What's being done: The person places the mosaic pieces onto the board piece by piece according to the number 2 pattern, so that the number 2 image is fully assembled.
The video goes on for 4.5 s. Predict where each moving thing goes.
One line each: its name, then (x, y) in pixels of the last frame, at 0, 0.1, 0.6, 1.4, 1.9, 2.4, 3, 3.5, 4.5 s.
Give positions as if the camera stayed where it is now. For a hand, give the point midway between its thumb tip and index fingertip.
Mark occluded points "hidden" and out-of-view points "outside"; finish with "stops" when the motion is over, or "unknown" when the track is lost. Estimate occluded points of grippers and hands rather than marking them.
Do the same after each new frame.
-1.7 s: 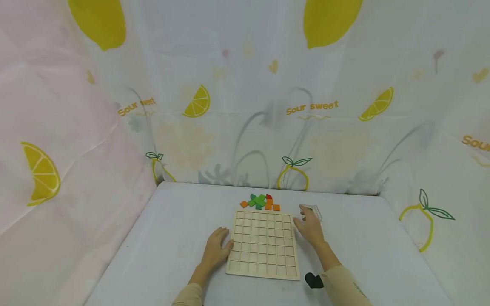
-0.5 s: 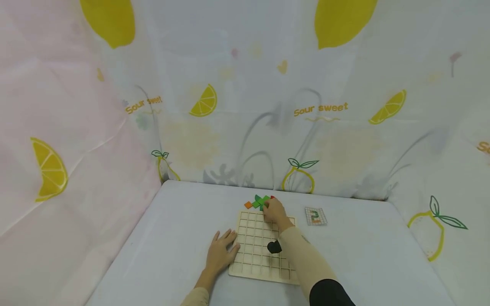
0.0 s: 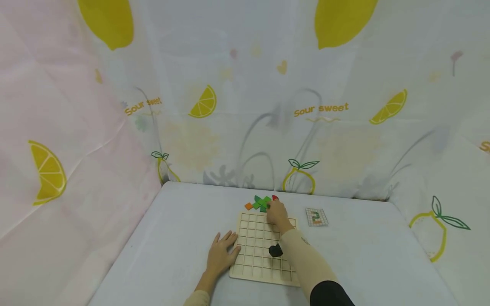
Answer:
dark green quarter-circle piece: (263, 210) (263, 210) (264, 207) (259, 207) hidden hidden (270, 210) (284, 217) (278, 224)
right hand: (262, 209) (263, 209) (258, 210) (253, 211) (261, 212) (264, 212) (264, 207) (280, 218) (270, 225)

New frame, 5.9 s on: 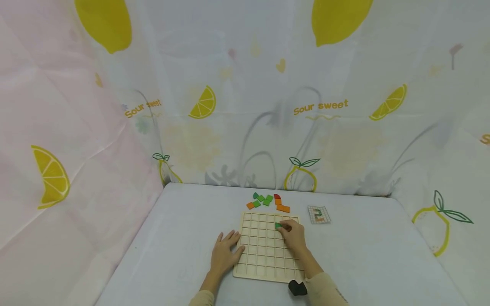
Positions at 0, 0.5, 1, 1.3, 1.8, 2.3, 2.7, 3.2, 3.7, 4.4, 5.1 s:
light green square piece: (266, 202) (266, 202) (266, 202) (266, 202) (266, 202) (266, 202) (268, 205) (266, 213) (267, 223) stops
right hand: (276, 227) (296, 228) (291, 215) (275, 205) (265, 203) (261, 205) (264, 208) (260, 215) (261, 224) (265, 227) (265, 226)

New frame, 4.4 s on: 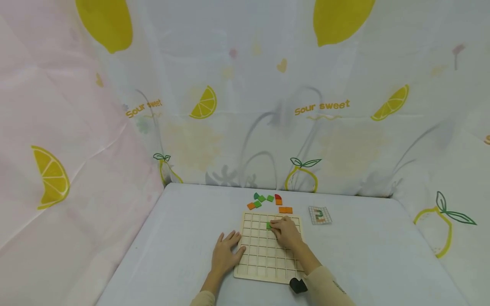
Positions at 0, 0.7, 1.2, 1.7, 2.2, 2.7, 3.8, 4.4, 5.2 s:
orange square piece: (289, 210) (289, 210) (289, 210) (289, 210) (284, 209) (289, 208) (267, 223) (263, 225) (263, 226)
right hand: (266, 227) (265, 227) (292, 221) (285, 213) (277, 207) (281, 209) (263, 224) (257, 226) (256, 225)

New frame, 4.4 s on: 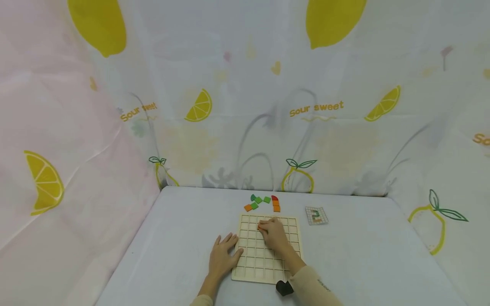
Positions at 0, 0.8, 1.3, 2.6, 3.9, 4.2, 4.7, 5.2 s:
right hand: (254, 227) (253, 226) (252, 227) (246, 203) (246, 206) (246, 205) (245, 204) (249, 210)

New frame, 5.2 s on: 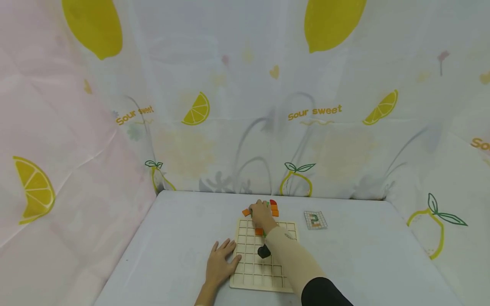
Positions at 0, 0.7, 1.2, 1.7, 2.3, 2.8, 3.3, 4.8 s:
dark green quarter-circle piece: hidden (252, 210) hidden hidden (264, 213) (265, 214) (267, 212) (316, 249)

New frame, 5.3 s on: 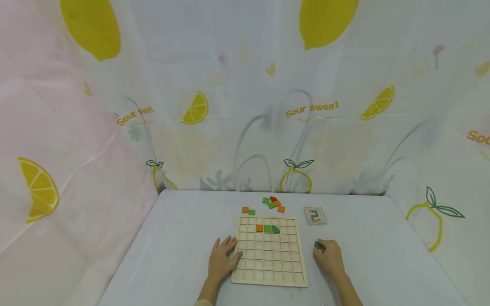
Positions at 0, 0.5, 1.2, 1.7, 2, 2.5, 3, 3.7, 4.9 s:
dark green quarter-circle piece: (318, 246) (318, 245) (308, 238) (311, 238) stops
light green square piece: (272, 206) (272, 206) (272, 206) (272, 206) (272, 206) (272, 206) (266, 205) (270, 209) (277, 233)
right hand: (314, 247) (314, 247) (303, 240) (286, 216) (271, 207) (269, 206) (261, 209) (267, 211) (273, 233)

